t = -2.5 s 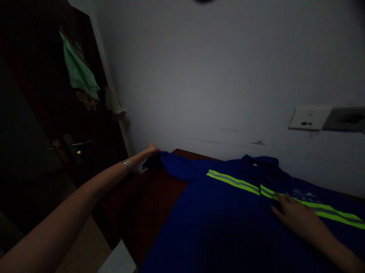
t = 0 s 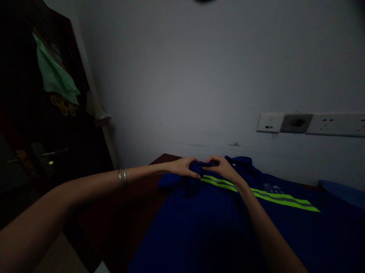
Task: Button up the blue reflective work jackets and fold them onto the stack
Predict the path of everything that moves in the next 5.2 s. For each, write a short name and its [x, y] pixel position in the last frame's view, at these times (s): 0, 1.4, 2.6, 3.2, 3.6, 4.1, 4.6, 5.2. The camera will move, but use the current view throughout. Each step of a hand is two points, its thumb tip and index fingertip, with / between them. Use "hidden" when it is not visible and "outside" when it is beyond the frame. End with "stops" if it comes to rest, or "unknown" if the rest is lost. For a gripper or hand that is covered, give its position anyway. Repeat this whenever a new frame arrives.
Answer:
left hand: [198, 178]/[201, 165] [188, 176]/[193, 169] [187, 179]/[192, 174] [194, 178]/[195, 178] [197, 177]/[198, 177] [198, 179]/[207, 175] [200, 180]/[202, 183] [186, 182]/[192, 186]
right hand: [203, 169]/[206, 165] [198, 179]/[193, 177] [199, 172]/[193, 173] [202, 179]/[195, 175] [204, 184]/[201, 183] [208, 184]/[203, 184] [208, 188]/[202, 187] [203, 193]/[199, 193]

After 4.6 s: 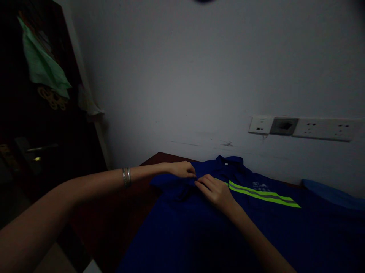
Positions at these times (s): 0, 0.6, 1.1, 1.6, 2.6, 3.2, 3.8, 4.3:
left hand: [193, 178]/[195, 181] [180, 180]/[185, 184] [189, 169]/[190, 166] [194, 173]/[195, 168] [198, 160]/[196, 166] [194, 165]/[203, 168] [195, 168]/[196, 172] [199, 163]/[201, 165]
right hand: [200, 186]/[195, 185] [195, 190]/[192, 191] [206, 177]/[200, 171] [205, 175]/[201, 173] [204, 173]/[201, 172] [206, 172]/[204, 174] [204, 176]/[200, 176] [208, 172]/[203, 167]

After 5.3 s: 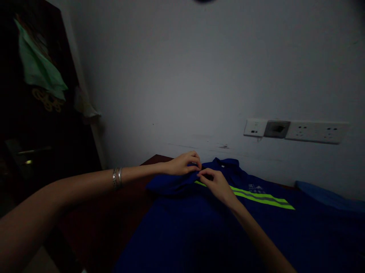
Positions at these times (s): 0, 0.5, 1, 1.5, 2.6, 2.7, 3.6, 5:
left hand: [199, 169]/[200, 171] [193, 189]/[187, 184] [188, 176]/[186, 176] [195, 180]/[199, 169] [190, 181]/[194, 173] [190, 181]/[194, 174] [194, 180]/[197, 176] [192, 174]/[196, 172]
right hand: [199, 175]/[196, 177] [206, 172]/[203, 173] [211, 171]/[209, 174] [207, 171]/[205, 173] [204, 174]/[201, 174] [206, 174]/[202, 174] [201, 176]/[199, 176] [201, 179]/[201, 175]

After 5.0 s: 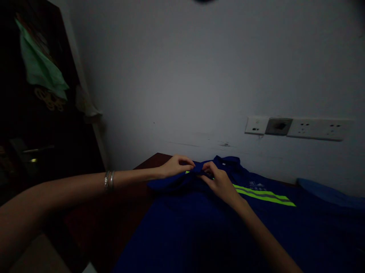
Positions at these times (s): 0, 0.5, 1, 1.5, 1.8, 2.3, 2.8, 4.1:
left hand: [193, 170]/[197, 169] [196, 174]/[199, 172] [195, 165]/[195, 167] [193, 163]/[192, 164] [194, 170]/[197, 166] [191, 171]/[200, 169] [190, 167]/[195, 162] [181, 158]/[181, 159]
right hand: [201, 176]/[201, 172] [201, 176]/[200, 176] [199, 171]/[199, 173] [198, 170]/[198, 172] [199, 173]/[197, 174] [197, 172]/[196, 168] [197, 174]/[194, 169] [199, 173]/[198, 166]

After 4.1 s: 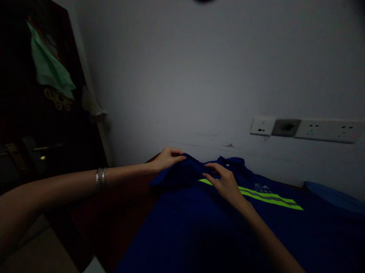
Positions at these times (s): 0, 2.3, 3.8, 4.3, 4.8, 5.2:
dark blue reflective work jacket: [233, 222] [233, 218] [233, 218] [233, 211] [240, 215] [248, 219]
left hand: [186, 159]/[187, 160] [157, 144]/[155, 143] [284, 211]/[290, 207] [286, 212]/[291, 207] [286, 212]/[291, 207] [285, 209]/[290, 201]
right hand: [205, 173]/[203, 167] [207, 184]/[201, 180] outside outside unknown

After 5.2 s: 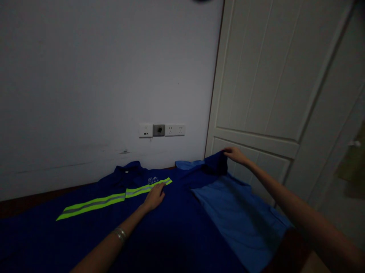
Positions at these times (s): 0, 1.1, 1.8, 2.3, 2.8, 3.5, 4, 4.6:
dark blue reflective work jacket: [125, 230] [121, 237] [121, 240] [122, 241] [122, 241] [122, 237] [119, 221] [124, 218]
left hand: [163, 192]/[166, 184] [178, 165]/[179, 163] [184, 163]/[182, 166] [179, 165]/[177, 167] [177, 162]/[177, 160] [184, 160]/[182, 160] [138, 166]/[139, 168] [115, 199]/[115, 193]
right hand: [225, 154]/[219, 154] [202, 174]/[198, 160] [204, 176]/[205, 173] [206, 176]/[206, 182] [207, 176]/[202, 179] [192, 169]/[191, 168] [232, 134]/[234, 134] [233, 140]/[231, 142]

